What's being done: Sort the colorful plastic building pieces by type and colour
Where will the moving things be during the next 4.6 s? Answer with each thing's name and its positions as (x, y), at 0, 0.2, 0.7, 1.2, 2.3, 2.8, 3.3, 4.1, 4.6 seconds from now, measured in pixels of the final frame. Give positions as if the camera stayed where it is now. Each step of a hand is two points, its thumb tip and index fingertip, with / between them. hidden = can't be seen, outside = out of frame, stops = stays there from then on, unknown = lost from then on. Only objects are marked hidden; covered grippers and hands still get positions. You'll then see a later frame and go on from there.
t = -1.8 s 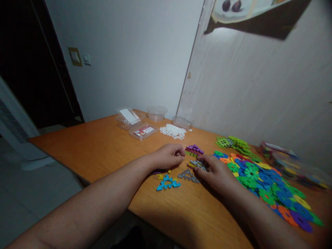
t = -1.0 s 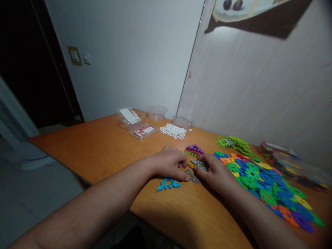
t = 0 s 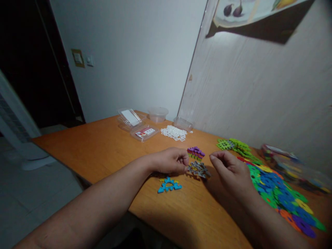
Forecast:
grey triangle piece: (197, 169) (198, 160) (201, 156) (209, 159) (197, 164) hidden hidden hidden hidden
yellow triangle piece: hidden hidden hidden (167, 167) (167, 167) (167, 164) (168, 161) (170, 156) hidden
grey triangle piece: hidden hidden hidden hidden (163, 158) (163, 158) (163, 158) (167, 161) (171, 151)
left hand: (188, 172)/(187, 167) (190, 162)/(188, 157) (196, 166)/(191, 159) (189, 146)/(186, 146) (167, 136)/(165, 137) (167, 146)/(167, 147) (166, 149)/(166, 150) (162, 163)/(162, 161) (165, 154)/(165, 151)
right hand: (212, 158)/(210, 161) (206, 160)/(203, 152) (198, 166)/(196, 151) (208, 159)/(207, 153) (199, 168)/(198, 169) (168, 169)/(159, 164) (175, 166)/(170, 159) (174, 156)/(178, 157) (179, 147)/(175, 148)

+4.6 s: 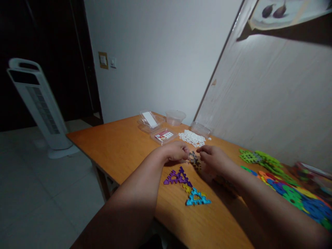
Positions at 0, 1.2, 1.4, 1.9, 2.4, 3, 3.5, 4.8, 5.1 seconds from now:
grey triangle piece: (194, 158) (196, 152) (196, 153) (194, 160) hidden hidden (196, 165) hidden hidden
purple triangle piece: (172, 178) (172, 178) (172, 178) (172, 178) (172, 178) (183, 161) (194, 148) (195, 159) (193, 159)
left hand: (187, 161)/(188, 158) (197, 153)/(193, 153) (197, 150)/(194, 153) (188, 145)/(186, 145) (187, 143)/(184, 143) (187, 141)/(185, 142) (198, 145)/(199, 145) (190, 151)/(191, 153) (189, 152)/(191, 153)
right hand: (201, 155)/(196, 154) (196, 154)/(195, 152) (196, 157)/(196, 156) (196, 167)/(197, 166) (184, 176)/(178, 171) (191, 165)/(186, 161) (197, 150)/(197, 145) (194, 165)/(196, 162) (195, 165)/(195, 161)

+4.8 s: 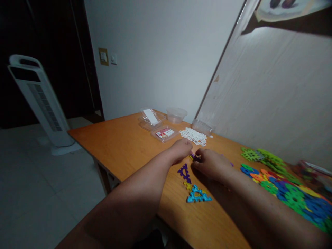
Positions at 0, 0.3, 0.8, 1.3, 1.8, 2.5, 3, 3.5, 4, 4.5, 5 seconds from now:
purple triangle piece: (184, 173) (184, 173) (183, 172) (190, 162) (197, 152) (195, 153) (194, 155) (195, 159) stops
light blue triangle piece: (198, 195) (198, 195) (198, 195) (198, 195) (198, 195) (198, 195) (198, 195) (198, 195) (196, 187) (206, 145) (205, 152)
left hand: (191, 148)/(192, 150) (191, 150)/(192, 151) (191, 149)/(191, 149) (190, 148)/(190, 148) (197, 146)/(196, 146) (194, 150)/(193, 146) (192, 147)/(189, 145) (191, 147)/(189, 145) (192, 147)/(190, 145) (208, 146)/(208, 150) (206, 150)/(202, 148)
right hand: (195, 162)/(197, 159) (196, 162)/(196, 159) (188, 166)/(191, 166) (186, 165)/(187, 168) (205, 150)/(202, 149) (198, 154)/(198, 154) (193, 155)/(198, 158) (199, 168)/(197, 171) (203, 192)/(197, 188) (205, 150)/(207, 141) (213, 153)/(208, 143)

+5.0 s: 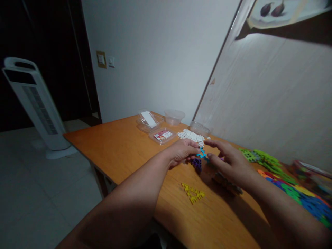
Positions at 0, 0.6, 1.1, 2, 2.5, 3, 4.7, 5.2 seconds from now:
light blue triangle piece: (203, 154) (196, 155) (193, 156) (193, 158) (193, 158) (193, 159) (193, 159) hidden
yellow triangle piece: (193, 194) (193, 194) (193, 194) (193, 194) (193, 194) (190, 192) (194, 158) (197, 161)
left hand: (203, 152)/(199, 150) (188, 145)/(188, 145) (190, 150)/(190, 150) (191, 162)/(192, 158) (190, 161)/(190, 158) (185, 155)/(188, 153) (188, 142)/(187, 143) (189, 147)/(188, 149)
right hand: (211, 154)/(205, 144) (197, 158)/(198, 154) (197, 161)/(195, 157) (196, 164)/(196, 161) (197, 161)/(198, 158) (194, 202)/(198, 201) (199, 159)/(199, 155) (221, 183)/(221, 187)

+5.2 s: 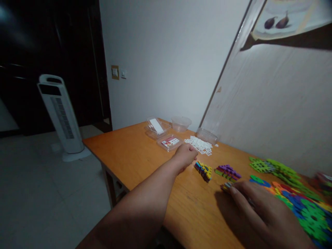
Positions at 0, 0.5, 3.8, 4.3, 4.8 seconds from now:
clear lid with white label: (156, 126) (156, 126) (143, 146) (148, 150) (148, 150)
left hand: (196, 154)/(195, 156) (199, 158)/(193, 162) (130, 138)/(125, 139) (155, 133)/(153, 128) (163, 135)/(160, 136)

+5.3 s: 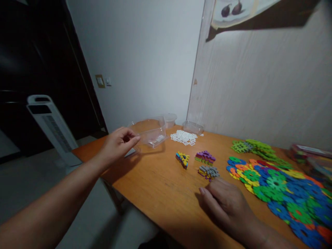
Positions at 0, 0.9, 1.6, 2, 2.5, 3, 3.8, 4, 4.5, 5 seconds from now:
grey triangle piece: (210, 171) (210, 171) (210, 171) (210, 171) (210, 169) (214, 172) (219, 170) (219, 168) (190, 168) (160, 187)
clear rectangular plastic container: (148, 133) (174, 198) stops
left hand: (139, 139)/(134, 140) (151, 211)/(154, 178) (151, 133)/(154, 144) (160, 137)/(163, 143) (161, 138)/(162, 145) stops
right hand: (204, 193)/(212, 205) (223, 179)/(232, 194) (227, 169)/(226, 171) (217, 171)/(218, 167) (212, 172)/(215, 170) (216, 168)/(217, 171) (224, 181)/(216, 177) (223, 177)/(218, 174) (196, 178)/(194, 175) (171, 190)/(171, 192)

